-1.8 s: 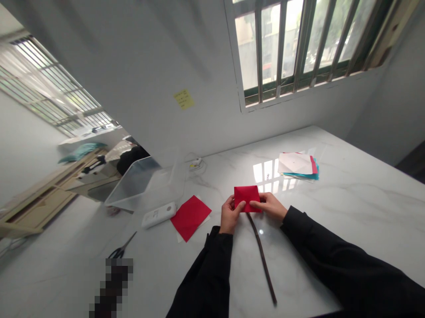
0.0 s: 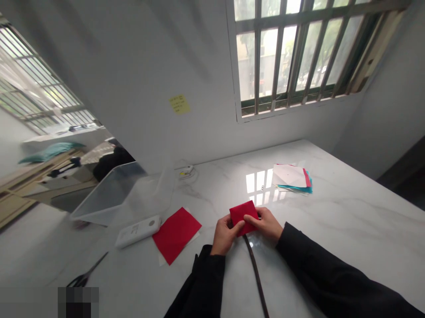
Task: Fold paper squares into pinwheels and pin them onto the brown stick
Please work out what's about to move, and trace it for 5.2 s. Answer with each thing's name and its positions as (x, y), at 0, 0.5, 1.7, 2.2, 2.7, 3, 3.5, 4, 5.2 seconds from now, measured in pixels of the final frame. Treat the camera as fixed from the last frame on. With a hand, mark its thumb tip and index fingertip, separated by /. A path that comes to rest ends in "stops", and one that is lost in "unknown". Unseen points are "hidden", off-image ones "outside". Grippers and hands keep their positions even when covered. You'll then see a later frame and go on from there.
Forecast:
folded red paper pinwheel: (244, 217) (244, 217) (243, 220) (241, 217) (233, 212) (235, 213) (237, 214) (238, 214) (242, 217)
small metal pin: hidden hidden hidden hidden (262, 191) (257, 199) (249, 205) hidden hidden
left hand: (246, 220)/(244, 214) (244, 218)/(244, 214) (243, 218)/(242, 216) (240, 215)/(240, 215) (231, 212)/(233, 210) (233, 213)/(235, 210) (235, 213)/(236, 211) (238, 214)/(239, 212) (242, 216)/(243, 213)
right hand: (244, 216)/(243, 216) (244, 217)/(242, 216) (248, 210)/(250, 216) (262, 195)/(262, 195) (262, 192)/(264, 194) (257, 197)/(259, 198) (251, 205)/(251, 201) (245, 214)/(246, 215) (244, 217)/(245, 218)

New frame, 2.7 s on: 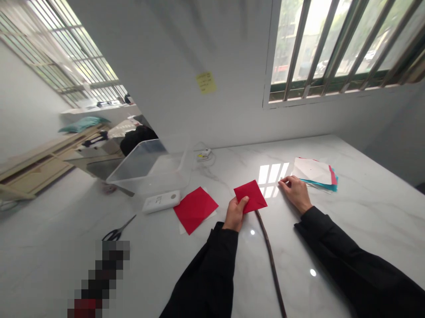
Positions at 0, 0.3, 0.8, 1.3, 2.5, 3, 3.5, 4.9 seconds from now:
folded red paper pinwheel: (250, 196) (252, 197) (254, 199) (255, 199) (258, 202) (259, 201) (261, 203) (267, 194)
small metal pin: (280, 181) (274, 187) (268, 192) hidden hidden hidden hidden hidden
left hand: (250, 196)/(249, 194) (251, 196)/(251, 195) (252, 197)/(252, 196) (255, 199)/(255, 197) (260, 201)/(260, 198) (262, 201)/(260, 198) (262, 201)/(260, 202) (248, 192)/(253, 192)
right hand: (280, 181)/(281, 184) (276, 186)/(276, 187) (271, 191)/(270, 189) (263, 200)/(263, 201) (261, 202)/(261, 203) (261, 201)/(263, 197) (262, 201)/(264, 188) (269, 193)/(265, 192)

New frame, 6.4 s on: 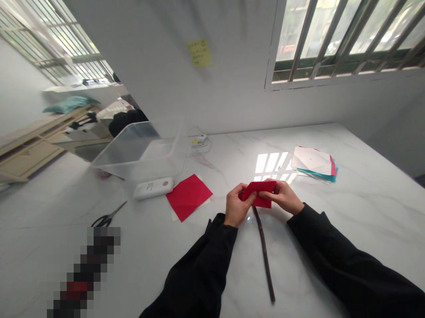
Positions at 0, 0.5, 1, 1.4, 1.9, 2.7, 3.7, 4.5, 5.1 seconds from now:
brown stick: (263, 240) (263, 240) (263, 240) (263, 240) (263, 240) (263, 240) (263, 240) (234, 224) (232, 227)
left hand: (258, 192)/(254, 192) (259, 193)/(253, 193) (259, 192)/(252, 194) (257, 190)/(251, 192) (256, 190)/(252, 185) (257, 190)/(253, 186) (254, 195)/(248, 183) (255, 196)/(255, 190) (255, 198)/(256, 192)
right hand: (260, 194)/(257, 188) (259, 196)/(258, 190) (258, 196)/(258, 189) (258, 194)/(265, 176) (259, 191)/(262, 180) (258, 192)/(260, 184) (266, 192)/(264, 189) stops

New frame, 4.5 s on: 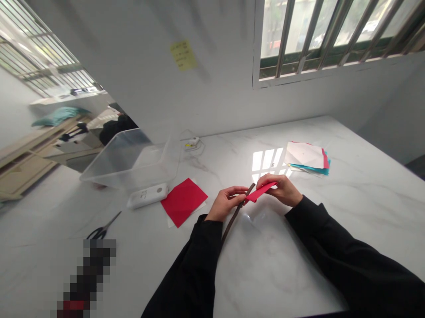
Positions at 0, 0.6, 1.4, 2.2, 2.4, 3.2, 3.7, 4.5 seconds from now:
folded red paper pinwheel: (260, 192) (260, 191) (258, 192) (256, 190) (256, 189) (243, 158) (244, 159) (251, 163)
brown stick: (230, 226) (228, 229) (227, 230) (229, 232) (230, 233) (238, 210) (238, 210) (235, 213)
small metal pin: hidden hidden hidden hidden hidden (244, 157) (244, 159) (252, 163)
left hand: (248, 196)/(249, 190) (248, 198)/(250, 192) (248, 199)/(250, 192) (247, 204)/(250, 193) (248, 203)/(250, 193) (242, 193)/(240, 184) stops
right hand: (259, 191)/(258, 189) (259, 191)/(258, 188) (259, 190)/(258, 189) (257, 191)/(254, 183) (256, 190)/(253, 182) (266, 170)/(268, 162) (261, 175)/(272, 187) (264, 171)/(277, 185)

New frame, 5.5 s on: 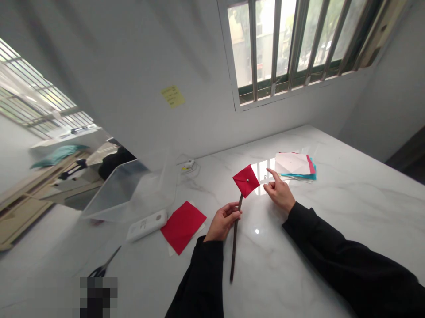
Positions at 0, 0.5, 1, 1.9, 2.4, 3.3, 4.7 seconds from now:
right hand: (264, 186)/(262, 178) (266, 192)/(261, 189) (263, 198)/(260, 202) (270, 188)/(264, 180) (271, 187)/(265, 176) (265, 202)/(262, 207) (267, 194)/(266, 200)

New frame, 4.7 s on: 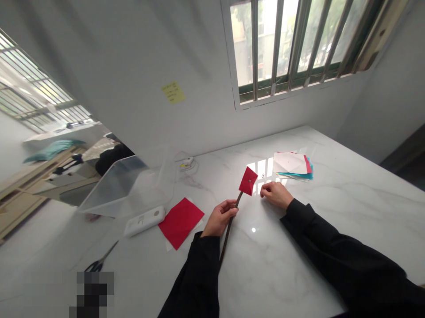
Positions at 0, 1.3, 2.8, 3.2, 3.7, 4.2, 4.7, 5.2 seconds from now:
folded red paper pinwheel: (248, 181) (216, 197) (233, 200) (237, 196) (235, 202) (238, 205) (238, 205) (235, 202)
brown stick: (228, 228) (251, 239) (254, 257) (252, 240) stops
small metal pin: (250, 181) (215, 196) (234, 199) (237, 195) (235, 201) (249, 221) (267, 247) (291, 282)
left hand: (239, 211)/(237, 202) (214, 199)/(212, 196) (231, 200)/(231, 198) (220, 197)/(219, 194) (235, 202)/(234, 197) (241, 205)/(238, 198) (240, 205)/(238, 199) (234, 202)/(232, 197)
right hand: (265, 192)/(264, 198) (248, 241)/(252, 249) (240, 206)/(240, 208) (244, 199)/(247, 203) (246, 199)/(246, 197) (242, 208)/(242, 206) (243, 208)/(241, 205) (249, 205)/(247, 204)

